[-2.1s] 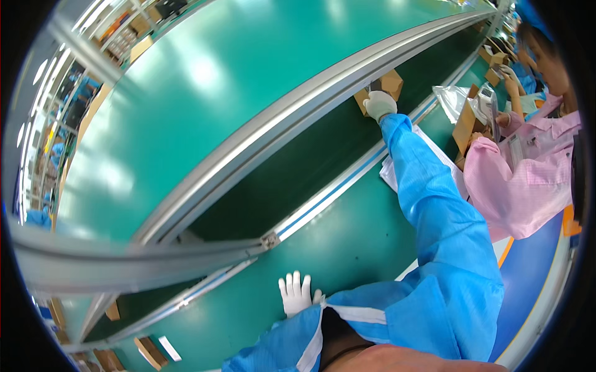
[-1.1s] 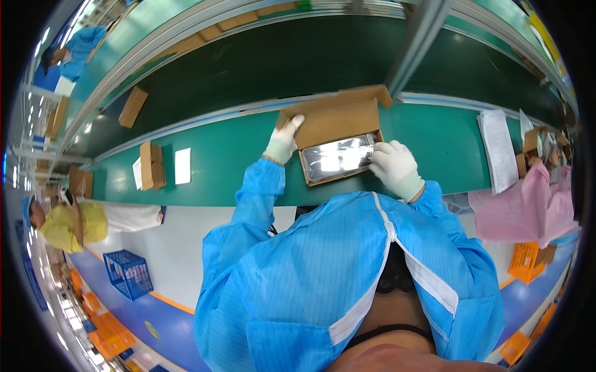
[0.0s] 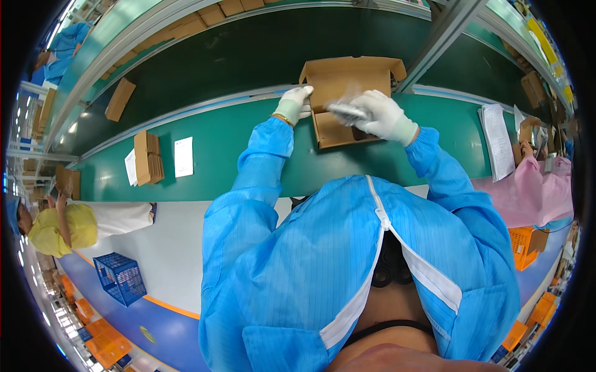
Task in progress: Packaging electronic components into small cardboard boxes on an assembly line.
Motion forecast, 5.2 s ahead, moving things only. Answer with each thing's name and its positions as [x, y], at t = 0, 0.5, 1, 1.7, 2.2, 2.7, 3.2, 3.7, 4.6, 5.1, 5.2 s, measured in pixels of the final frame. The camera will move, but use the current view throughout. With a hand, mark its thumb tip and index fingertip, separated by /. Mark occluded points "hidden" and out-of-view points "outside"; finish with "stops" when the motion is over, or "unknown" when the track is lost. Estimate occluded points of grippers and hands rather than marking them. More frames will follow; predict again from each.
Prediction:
small cardboard box: [352, 102] [362, 120] [362, 120] [362, 120] [362, 120] [362, 120] [362, 120] [362, 108] [368, 101] [371, 110] [372, 112]
electronic device in plastic bag: [350, 112] [414, 73] [418, 130] [423, 154] [427, 167] [434, 158] [445, 156] [419, 142] [365, 113] [373, 120] [366, 121]
left hand: [311, 86]/[312, 90] [307, 113]/[300, 106] [409, 160]/[405, 139] [415, 179]/[418, 161] [426, 170]/[428, 140] [432, 164]/[433, 159] [321, 152]/[299, 155] [305, 91]/[300, 91] [306, 92]/[301, 86] [330, 105]/[320, 89] [337, 105]/[329, 93]
right hand: [361, 119]/[356, 105] [422, 79]/[413, 55] [435, 141]/[436, 95] [433, 169]/[433, 118] [425, 147]/[421, 145] [442, 157]/[435, 138] [455, 156]/[446, 134] [414, 166]/[408, 139] [354, 106]/[345, 98] [376, 121]/[367, 114] [367, 119]/[358, 114]

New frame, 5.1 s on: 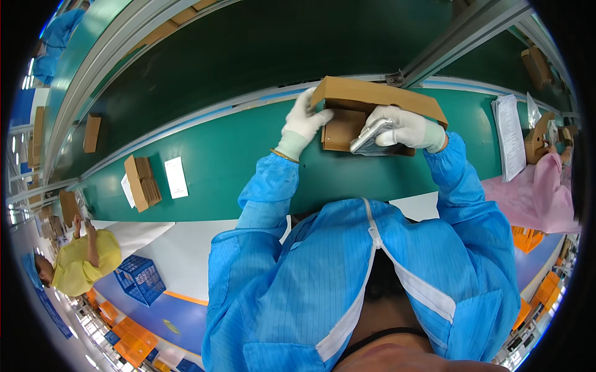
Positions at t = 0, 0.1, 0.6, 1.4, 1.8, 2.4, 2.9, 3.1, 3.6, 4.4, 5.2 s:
small cardboard box: [372, 113] [374, 113] [370, 111] [366, 124] [309, 118] [258, 155] [248, 151] [245, 151] [245, 149] [256, 140] [258, 140]
electronic device in plastic bag: [374, 138] [366, 137] [365, 138] [351, 141] [311, 130] [277, 149] [242, 170] [240, 168] [250, 162] hidden hidden
flat cardboard insert: hidden hidden hidden hidden hidden [137, 170] [135, 169] [132, 168] [115, 181] [253, 159] [251, 162]
white paper leaflet: [176, 178] [176, 178] [176, 178] [176, 178] [176, 178] [176, 178] [176, 178] [176, 178] [176, 178] [176, 178] [181, 167]
left hand: [323, 110]/[311, 90] [332, 108]/[321, 91] [329, 99]/[329, 94] [334, 118]/[334, 108] [269, 126]/[263, 119] [149, 177]/[131, 179] [145, 174]/[133, 171] [140, 176]/[130, 171] [129, 195]/[116, 188] [220, 170]/[218, 161] [195, 176]/[180, 173]
right hand: [378, 140]/[368, 129] [367, 137]/[356, 127] [343, 130]/[338, 123] [364, 147]/[365, 131] [348, 119]/[360, 97] [251, 200]/[258, 191] [238, 154]/[246, 146] [236, 148]/[243, 134] [246, 122]/[233, 112] [285, 147]/[266, 141] [287, 150]/[267, 139]

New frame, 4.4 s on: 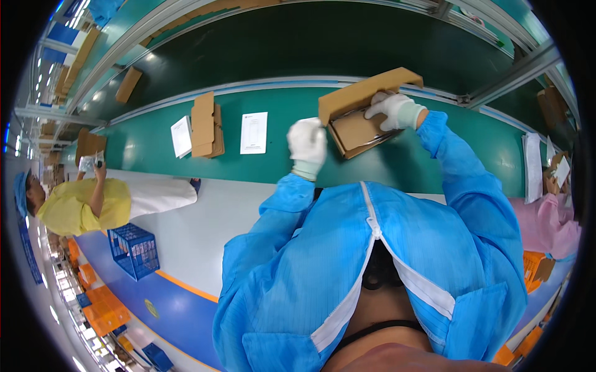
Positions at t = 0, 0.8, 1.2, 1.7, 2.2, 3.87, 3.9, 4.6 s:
small cardboard box: [365, 113] [367, 112] [364, 112] [360, 104] [357, 108] [365, 117] [364, 116] [349, 46]
flat cardboard insert: [360, 128] [360, 129] [359, 129] [347, 122] hidden hidden hidden hidden
white paper leaflet: [253, 133] [256, 127] [258, 132] [379, 124] [367, 123] hidden hidden hidden
left hand: [322, 131]/[323, 122] [269, 141]/[250, 135] [251, 141]/[251, 136] [365, 137]/[362, 119] [368, 154]/[345, 120] [339, 131]/[328, 107] [345, 139]/[328, 109] [354, 61]/[354, 26]
right hand: [388, 126]/[370, 117] [388, 129]/[371, 116] [384, 125]/[371, 111] [364, 82]/[364, 92] [398, 99]/[401, 92] [410, 111]/[402, 94] [410, 118]/[401, 96] [453, 169]/[463, 154]

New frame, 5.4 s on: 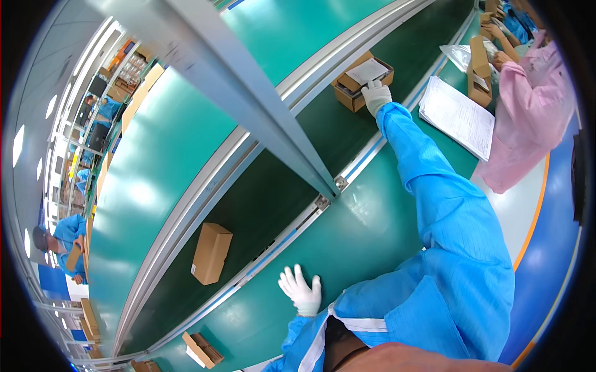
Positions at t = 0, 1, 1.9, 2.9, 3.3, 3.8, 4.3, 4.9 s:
small cardboard box: [362, 82] [361, 248] [330, 279] [308, 306] [307, 295] [305, 309] [307, 300] [217, 266]
white paper leaflet: [367, 72] [377, 267] [335, 303] [304, 299] hidden hidden hidden hidden
left hand: [316, 278]/[297, 266] [348, 252]/[336, 241] [332, 267]/[314, 252] [307, 284]/[286, 258] [300, 261]/[293, 254] [278, 268]/[284, 256] [315, 296]/[289, 267] [248, 243]/[227, 218]
right hand: [370, 96]/[365, 88] [366, 285]/[366, 282] [366, 269]/[364, 257] [355, 237]/[354, 230] [360, 241]/[360, 237] [360, 240]/[359, 234] [363, 278]/[361, 235] [388, 269]/[389, 251]

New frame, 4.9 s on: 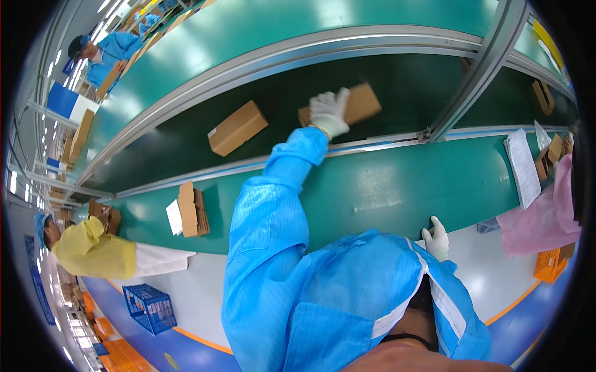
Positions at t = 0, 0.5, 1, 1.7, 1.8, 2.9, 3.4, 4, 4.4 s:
small cardboard box: [346, 106] [256, 103] stops
left hand: [343, 125]/[344, 91] [357, 177]/[351, 161] [367, 209]/[368, 194] [344, 191]/[342, 176] stops
right hand: [425, 232]/[435, 217] [426, 228]/[433, 219] [417, 207]/[419, 203] [409, 212]/[417, 204] stops

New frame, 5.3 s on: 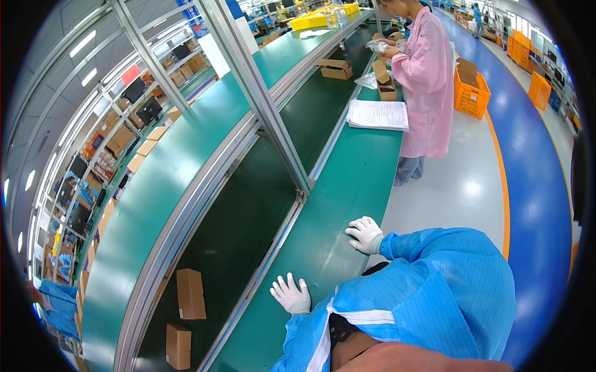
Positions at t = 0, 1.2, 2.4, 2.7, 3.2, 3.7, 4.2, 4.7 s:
small cardboard box: [335, 69] [335, 69] [335, 69] [335, 69] [335, 69] [335, 69] [335, 69] [323, 52]
right hand: [352, 242]/[348, 231] [356, 227]/[351, 217] [354, 225]/[350, 217] [355, 226]/[350, 217] [351, 245]/[346, 235] [335, 147]/[335, 150] [329, 98]/[330, 93] [331, 91]/[331, 94]

